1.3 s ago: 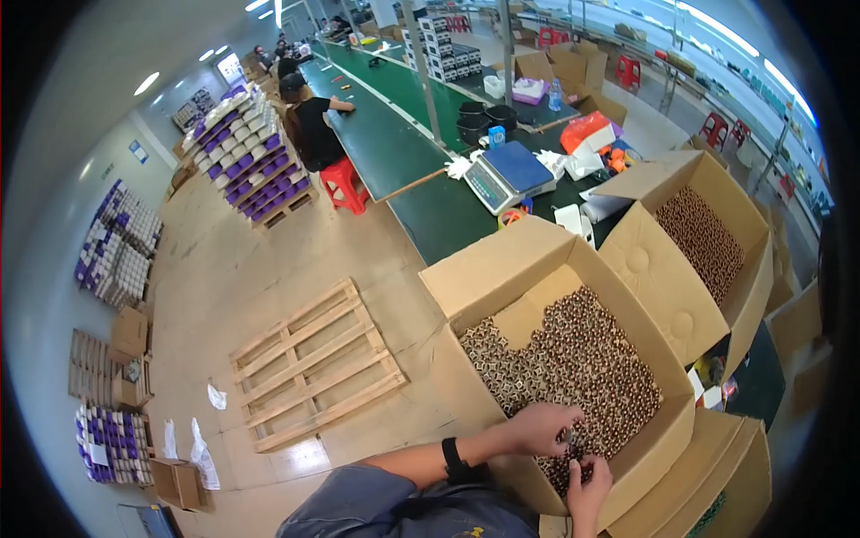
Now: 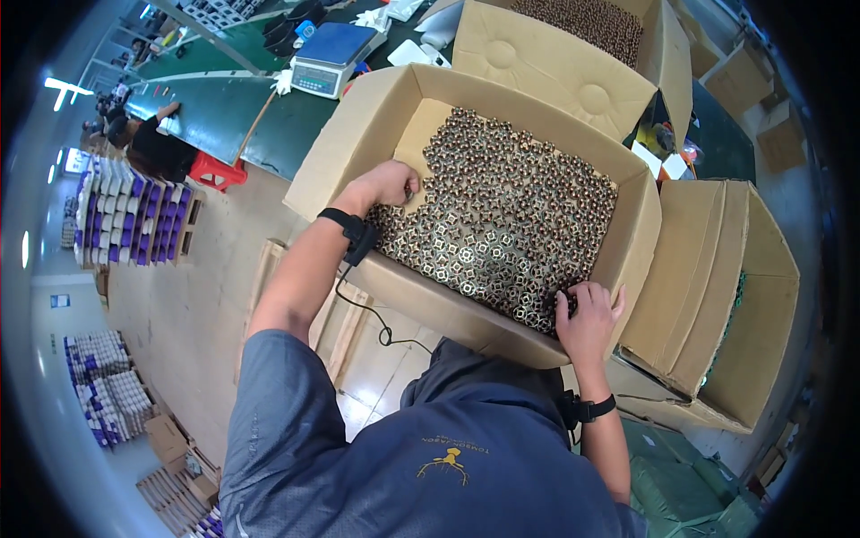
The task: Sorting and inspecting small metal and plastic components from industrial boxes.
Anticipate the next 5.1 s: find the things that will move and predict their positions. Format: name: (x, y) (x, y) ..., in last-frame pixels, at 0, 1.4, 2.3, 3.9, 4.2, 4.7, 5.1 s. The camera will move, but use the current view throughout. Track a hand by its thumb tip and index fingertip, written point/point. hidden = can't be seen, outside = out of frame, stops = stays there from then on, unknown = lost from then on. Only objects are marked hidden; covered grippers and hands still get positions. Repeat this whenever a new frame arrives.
small copper and green component: hidden hidden hidden hidden (686, 293) (596, 280) (420, 201)
left hand: (402, 197)/(414, 191) (408, 197)/(419, 190) (453, 254)/(432, 285) (551, 266)/(536, 274) (663, 303)/(647, 265) (605, 291)/(598, 268) (417, 209)/(412, 201)
right hand: (566, 296)/(574, 293) (612, 318)/(619, 307) (689, 380)/(690, 382) (748, 295)/(752, 288) (702, 312)/(711, 295) (627, 316)/(632, 285) (641, 329)/(660, 311)

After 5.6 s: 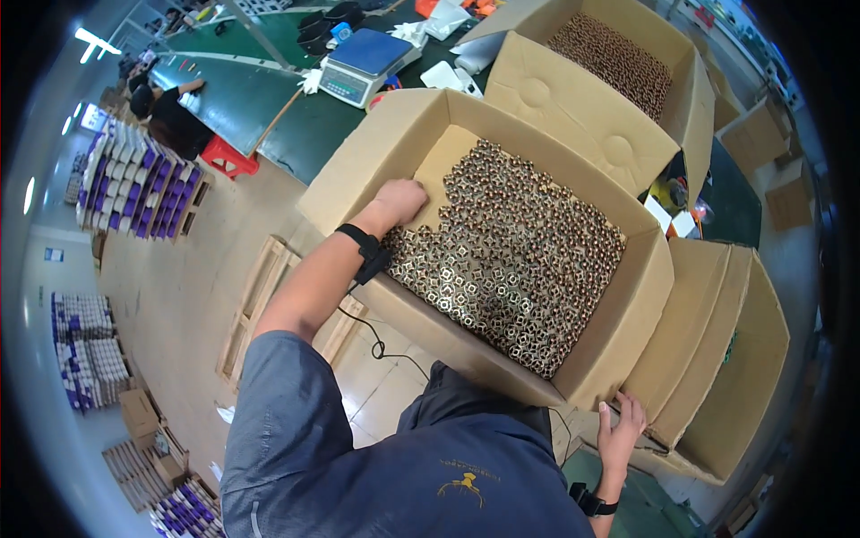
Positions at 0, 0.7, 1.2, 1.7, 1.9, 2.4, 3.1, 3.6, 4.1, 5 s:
small copper and green component: hidden hidden hidden hidden hidden (727, 362) (500, 248) (410, 209) hidden hidden
left hand: (411, 208)/(414, 206) (415, 213)/(412, 211) (466, 294)/(439, 313) (456, 287)/(434, 312) (459, 290)/(438, 314) (617, 347)/(615, 340) (502, 257)/(496, 243) (399, 210)/(413, 205) (391, 214)/(402, 213) (545, 341)/(546, 330)
right hand: (606, 409)/(621, 396) (691, 413)/(701, 403) (707, 359)/(713, 355) (706, 327)/(712, 321) (706, 329)/(714, 323) (725, 373)/(735, 364) (624, 395)/(640, 375) (613, 413)/(627, 395) (616, 408)/(630, 391) (736, 356)/(739, 347)

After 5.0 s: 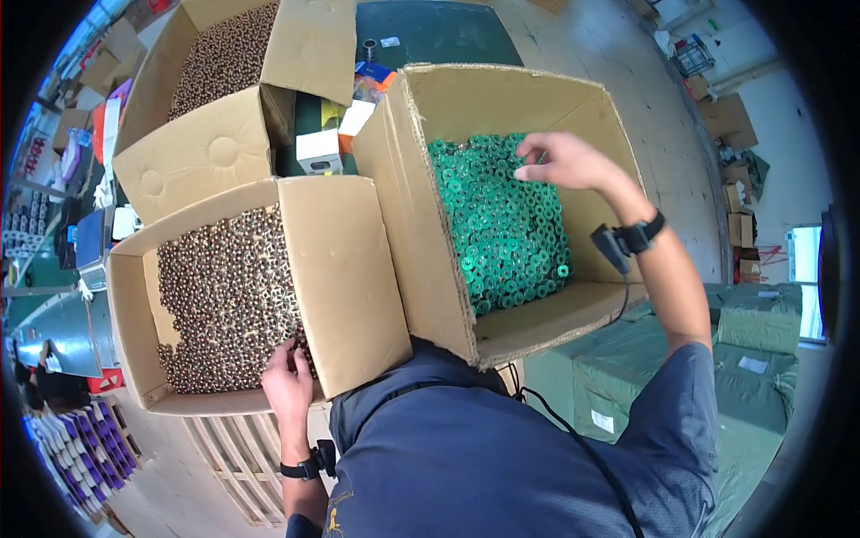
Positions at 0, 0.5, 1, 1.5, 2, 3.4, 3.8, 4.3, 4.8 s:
small copper and green component: hidden hidden hidden hidden (476, 139) (157, 342) (178, 336) hidden hidden
left hand: (295, 353)/(291, 342) (293, 349)/(291, 344) (299, 342)/(299, 344) (299, 337)/(296, 334) (288, 344)/(282, 333) (161, 347)/(158, 344) (175, 344)/(177, 332) (175, 336)/(175, 333) (288, 318)/(280, 298)
right hand: (517, 175)/(521, 158) (448, 159)/(439, 143) (452, 145)/(448, 139) (452, 140)/(451, 139) (483, 140)/(479, 130) (394, 311)/(386, 304) (395, 309)/(391, 301) (394, 306)/(389, 297) (474, 193)/(478, 186)

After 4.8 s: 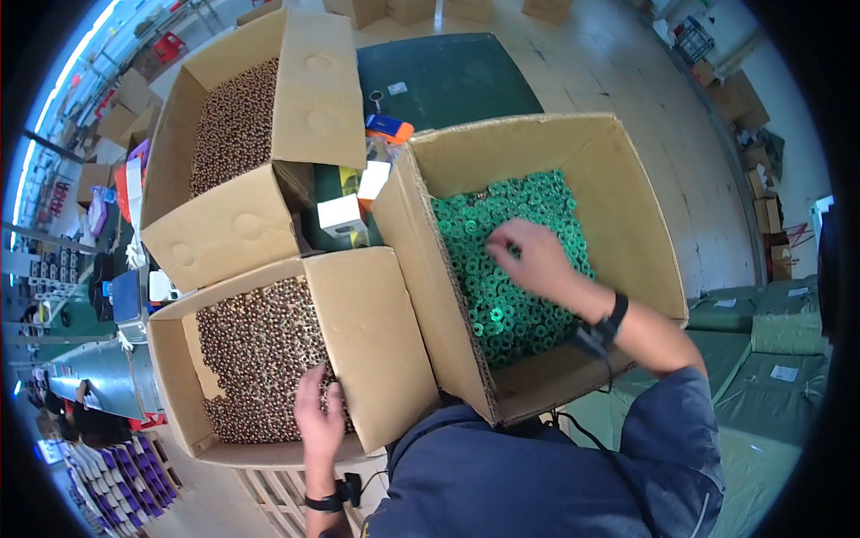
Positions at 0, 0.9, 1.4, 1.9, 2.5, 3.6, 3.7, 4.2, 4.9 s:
small copper and green component: hidden (520, 192) (449, 394) (386, 389) (215, 391) hidden hidden hidden hidden
small copper and green component: hidden hidden hidden hidden hidden hidden hidden (472, 265) (445, 373)
left hand: (329, 386)/(319, 367) (354, 384)/(335, 360) (408, 400)/(404, 364) (374, 402)/(371, 375) (219, 394)/(211, 388) (262, 408)/(263, 402) (291, 415)/(290, 406) (302, 417)/(300, 410) (380, 411)/(377, 380)
right hand: (494, 259)/(498, 250) (508, 205)/(522, 198) (467, 401)/(459, 379) (440, 398)/(423, 372) (447, 373)/(439, 365) (506, 219)/(510, 206) (508, 242)/(507, 228) (472, 274)/(477, 259) (462, 383)/(456, 357)

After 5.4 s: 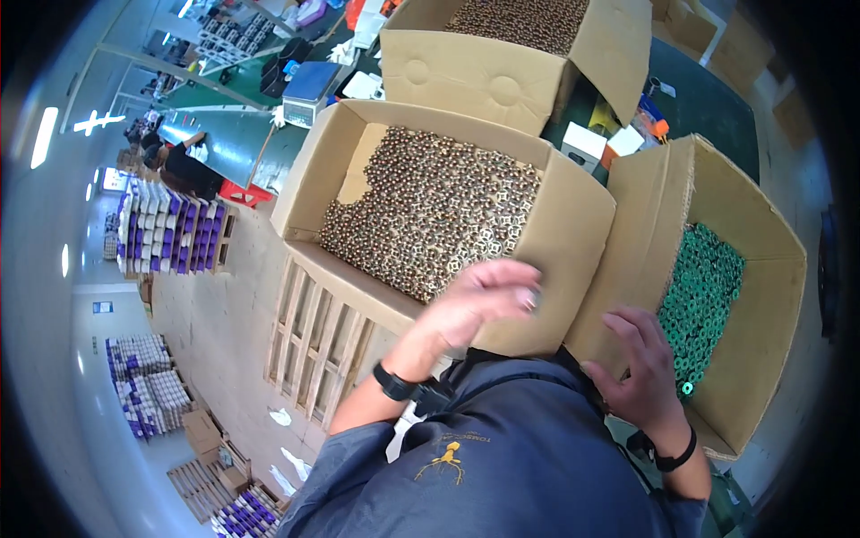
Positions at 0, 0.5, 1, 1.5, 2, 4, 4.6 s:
small copper and green component: (532, 299) (363, 185) hidden hidden hidden hidden hidden
small copper and green component: hidden hidden hidden hidden (668, 273) (361, 183) hidden
left hand: (519, 294)/(530, 273) (365, 181)/(359, 182) (371, 171)/(368, 177) (476, 284)/(479, 281) (475, 283)/(472, 280) (363, 188)/(360, 181) (356, 188)/(357, 186)
right hand: (594, 368)/(609, 326) (602, 359)/(610, 345) (608, 364)/(618, 350) (679, 286)/(687, 272) (665, 289)/(671, 275) (599, 334)/(606, 321) (667, 311)/(674, 297)

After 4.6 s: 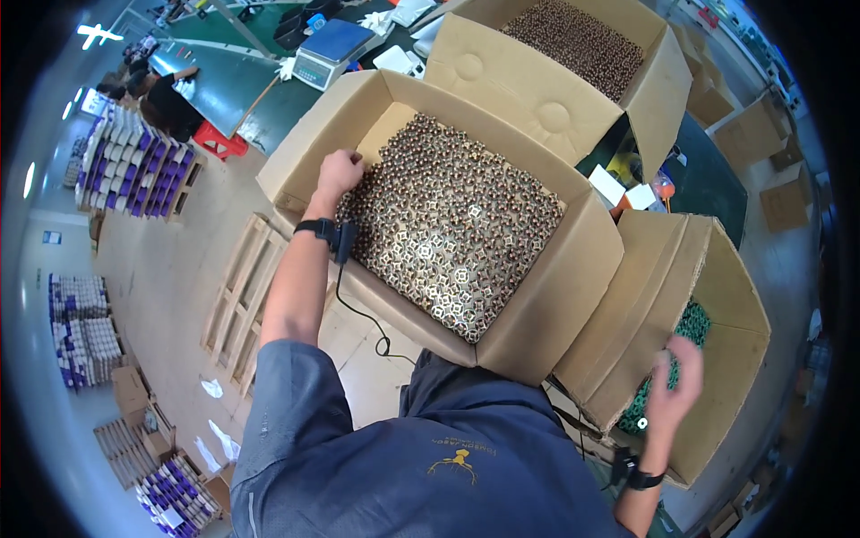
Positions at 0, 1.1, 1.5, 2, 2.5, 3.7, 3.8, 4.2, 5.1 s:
small copper and green component: hidden hidden (673, 304) (610, 333) (458, 228) hidden hidden hidden hidden
left hand: (359, 168)/(359, 166) (415, 261)/(412, 262) (438, 266)/(438, 261) (608, 340)/(610, 310) (460, 241)/(459, 222) (346, 163)/(348, 160) (355, 170)/(355, 168) (402, 268)/(398, 259) (386, 258)/(382, 252)
right hand: (663, 356)/(671, 346) (651, 331)/(656, 322) (679, 308)/(685, 304) (609, 359)/(622, 343) (588, 363)/(601, 338) (681, 353)/(685, 349) (698, 358)/(699, 354) (638, 342)/(654, 328) (648, 323)/(654, 325)

